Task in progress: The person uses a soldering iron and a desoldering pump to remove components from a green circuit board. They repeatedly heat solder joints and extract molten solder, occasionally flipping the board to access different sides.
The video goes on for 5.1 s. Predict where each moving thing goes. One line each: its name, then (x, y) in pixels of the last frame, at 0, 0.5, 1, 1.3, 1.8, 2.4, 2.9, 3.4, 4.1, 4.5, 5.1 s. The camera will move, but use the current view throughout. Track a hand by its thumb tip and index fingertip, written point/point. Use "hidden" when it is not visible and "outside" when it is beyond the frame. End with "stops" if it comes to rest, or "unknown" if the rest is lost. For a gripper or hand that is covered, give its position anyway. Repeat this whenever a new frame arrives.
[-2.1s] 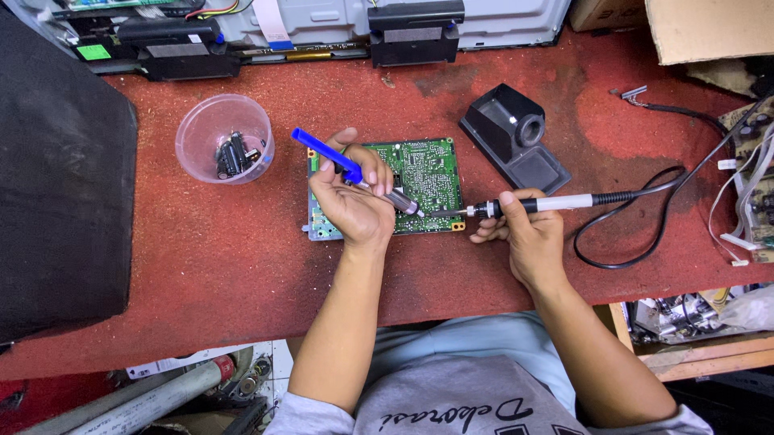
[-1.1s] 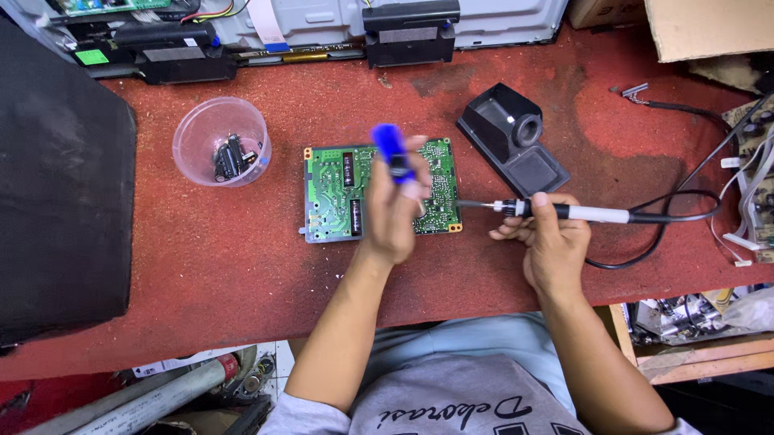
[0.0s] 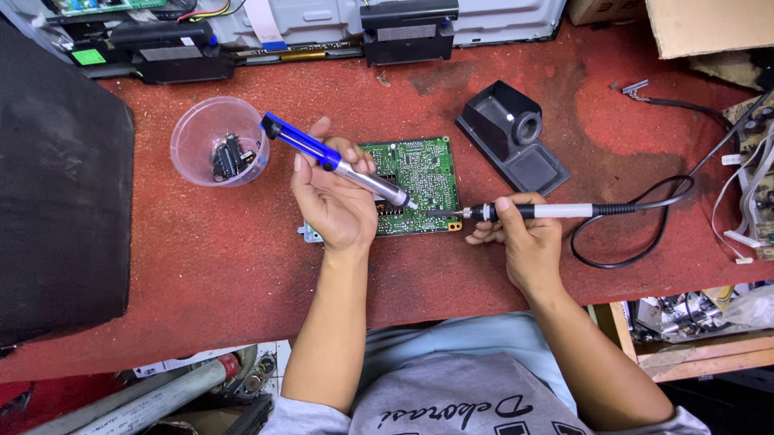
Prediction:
blue and silver desoldering pump: (335, 162) (336, 162) (336, 163) (340, 163) (332, 183) (314, 176) (318, 178) stops
left hand: (298, 159)/(324, 122) (295, 158)/(326, 122) (296, 157)/(328, 125) (298, 157)/(331, 126) (256, 183)/(337, 181) (281, 161)/(269, 109) (276, 162)/(282, 108) stops

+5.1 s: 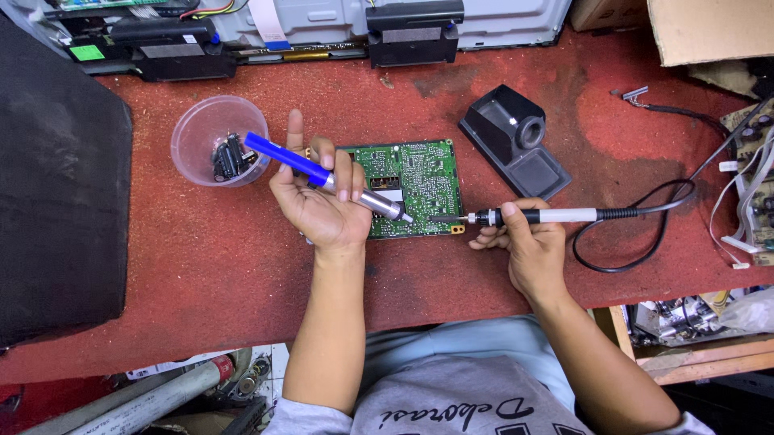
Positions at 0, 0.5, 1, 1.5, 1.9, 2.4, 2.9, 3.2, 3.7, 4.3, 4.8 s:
blue and silver desoldering pump: (327, 179) (333, 179) (352, 174) (394, 175) (419, 167) (339, 159) (358, 171) (380, 235) (371, 238) (377, 231) (353, 190)
black and white soldering iron: (535, 215) (534, 215) (535, 218) (554, 220) (554, 221) (535, 219) stops
left hand: (284, 163)/(293, 111) (291, 162)/(300, 111) (321, 158)/(329, 116) (377, 169)/(408, 139) (429, 175)/(437, 145) (325, 151)/(318, 118) (387, 173)/(386, 147) (412, 251)/(407, 219) (405, 247)/(390, 223) (407, 225)/(386, 231) (325, 171)/(311, 119)
right hand: (507, 204)/(504, 206) (507, 203)/(504, 206) (507, 205)/(505, 207) (536, 204)/(531, 206) (535, 207)/(529, 207) (506, 209)/(504, 209) (505, 208)/(502, 209) (508, 208)/(506, 209) stops

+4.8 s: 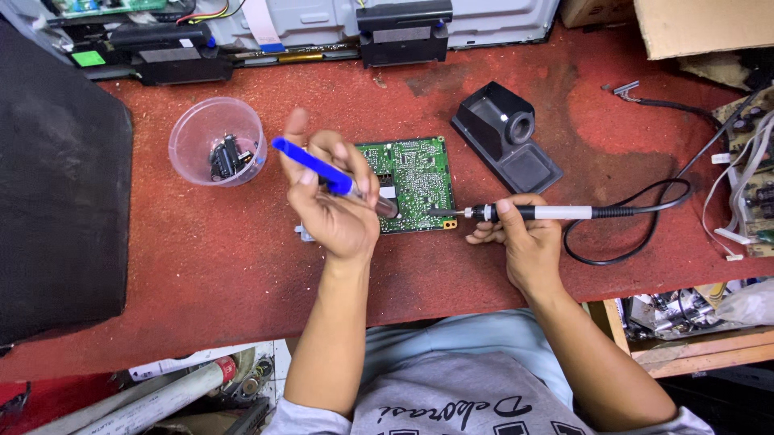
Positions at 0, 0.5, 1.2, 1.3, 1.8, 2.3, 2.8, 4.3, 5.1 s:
blue and silver desoldering pump: (340, 184) (340, 170) (367, 172) (371, 172) (434, 177) (372, 170) (314, 176) (317, 155) (325, 184)
black and white soldering iron: (530, 213) (530, 211) (534, 211) (537, 211) (549, 212) (539, 212) (529, 212) stops
left hand: (311, 165)/(298, 115) (311, 153)/(300, 116) (343, 156)/(338, 121) (349, 157)/(346, 121) (448, 189)/(448, 148) (380, 171)/(370, 132) (257, 165)/(297, 126) (300, 152)/(286, 113) (267, 181)/(339, 192)
right hand: (503, 201)/(502, 202) (504, 200)/(502, 200) (509, 200)/(508, 200) (512, 199)/(509, 200) (530, 197)/(526, 199) (514, 199)/(513, 200) (503, 202)/(501, 203) stops

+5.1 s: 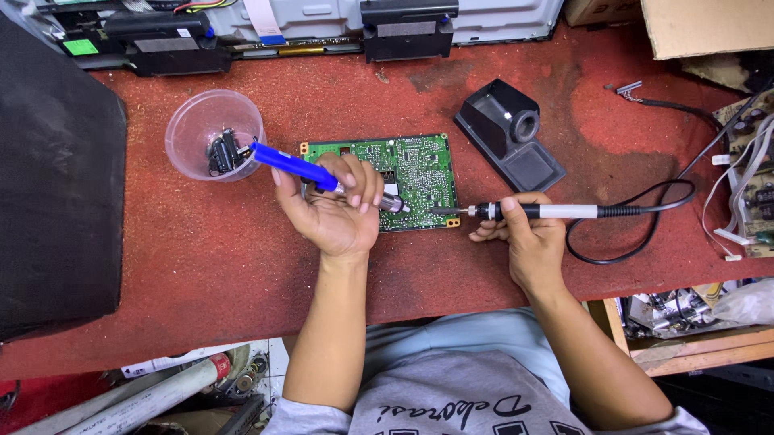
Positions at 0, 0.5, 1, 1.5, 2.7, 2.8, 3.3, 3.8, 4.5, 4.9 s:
blue and silver desoldering pump: (329, 180) (347, 171) (367, 158) (365, 155) (374, 156) (374, 156) (382, 158) (388, 158) (367, 160) (348, 156)
black and white soldering iron: (535, 210) (533, 210) (534, 208) (529, 201) (513, 250) (513, 250) (512, 249) (522, 244) (524, 235) (522, 234)
left hand: (270, 176)/(344, 188) (307, 165)/(369, 161) (369, 166)/(367, 118) (371, 162)/(372, 122) (381, 165)/(381, 127) (382, 165)/(382, 127) (389, 166)/(389, 127) (393, 168)/(397, 126) (367, 170)/(378, 134) (336, 162)/(349, 128)
right hand: (508, 198)/(506, 201) (507, 197)/(505, 200) (508, 197)/(506, 198) (489, 194)/(495, 195) (483, 234)/(492, 228) (484, 235)/(491, 228) (482, 235)/(491, 229) (492, 229)/(499, 226) (485, 222)/(492, 217) (479, 222)/(485, 217)

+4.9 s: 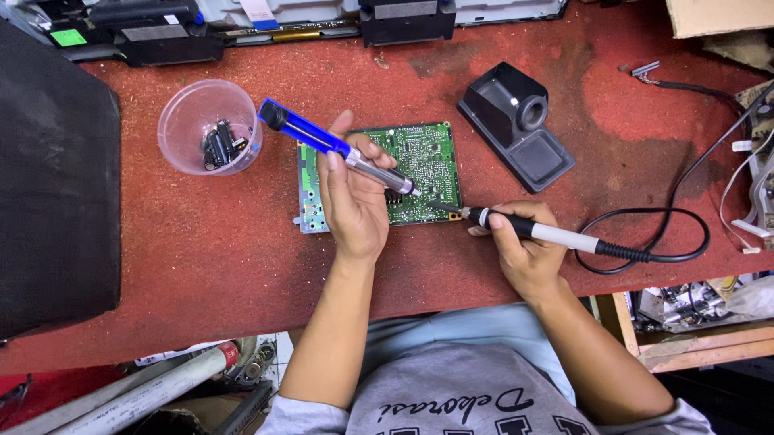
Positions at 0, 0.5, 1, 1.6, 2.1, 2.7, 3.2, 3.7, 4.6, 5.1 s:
blue and silver desoldering pump: (343, 150) (347, 152) (352, 152) (329, 177) (335, 168) (359, 157) (371, 152) (374, 154) (383, 152) (399, 155)
black and white soldering iron: (527, 228) (529, 233) (529, 232) (531, 232) (531, 232) (527, 229) (531, 231) (533, 231) (532, 232) (547, 231)
left hand: (330, 157)/(345, 119) (335, 159)/(348, 120) (339, 157)/(355, 120) (284, 169)/(320, 111) (299, 157)/(327, 108) (323, 156)/(360, 112) (376, 164)/(374, 118) (365, 155)/(380, 115) (391, 161)/(388, 115) (399, 165)/(406, 118)
right hand: (482, 216)/(489, 211) (487, 223)/(492, 217) (486, 220)/(491, 214) (488, 222)/(495, 216) (484, 222)/(491, 217) (487, 219)/(493, 212) (495, 219)/(501, 214) (489, 219)/(494, 214) (490, 222)/(496, 217) (503, 217)/(508, 213)

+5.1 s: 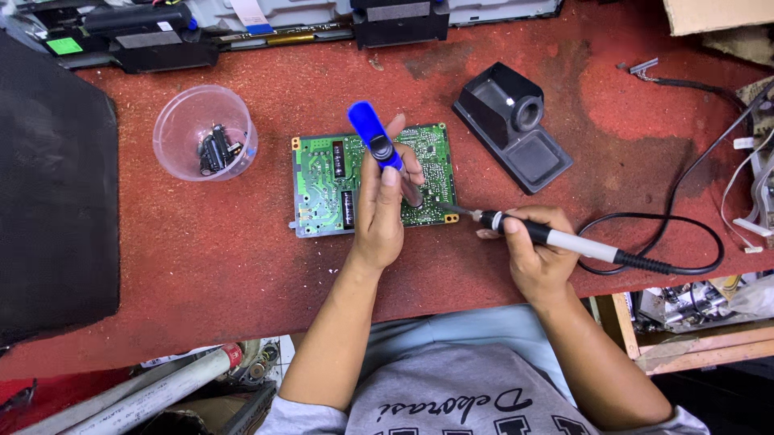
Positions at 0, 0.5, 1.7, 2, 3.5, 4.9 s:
blue and silver desoldering pump: (389, 161) (374, 162) (353, 177) (363, 172) (378, 256) (376, 275)
black and white soldering iron: (542, 234) (565, 227) (531, 210) (510, 159) (499, 246) (519, 212)
green circuit board: (374, 180) (374, 180) (388, 152) (393, 143) (364, 201) (372, 190)
left hand: (390, 171)/(396, 123) (383, 175)/(390, 140) (381, 169)/(381, 166) (393, 161)/(387, 159) (414, 226)/(400, 224) (401, 256)/(400, 240)
right hand: (497, 220)/(503, 217) (538, 207)/(542, 205) (481, 186)/(527, 169) (433, 151)/(519, 117) (436, 229)/(473, 218) (474, 214)/(499, 184)

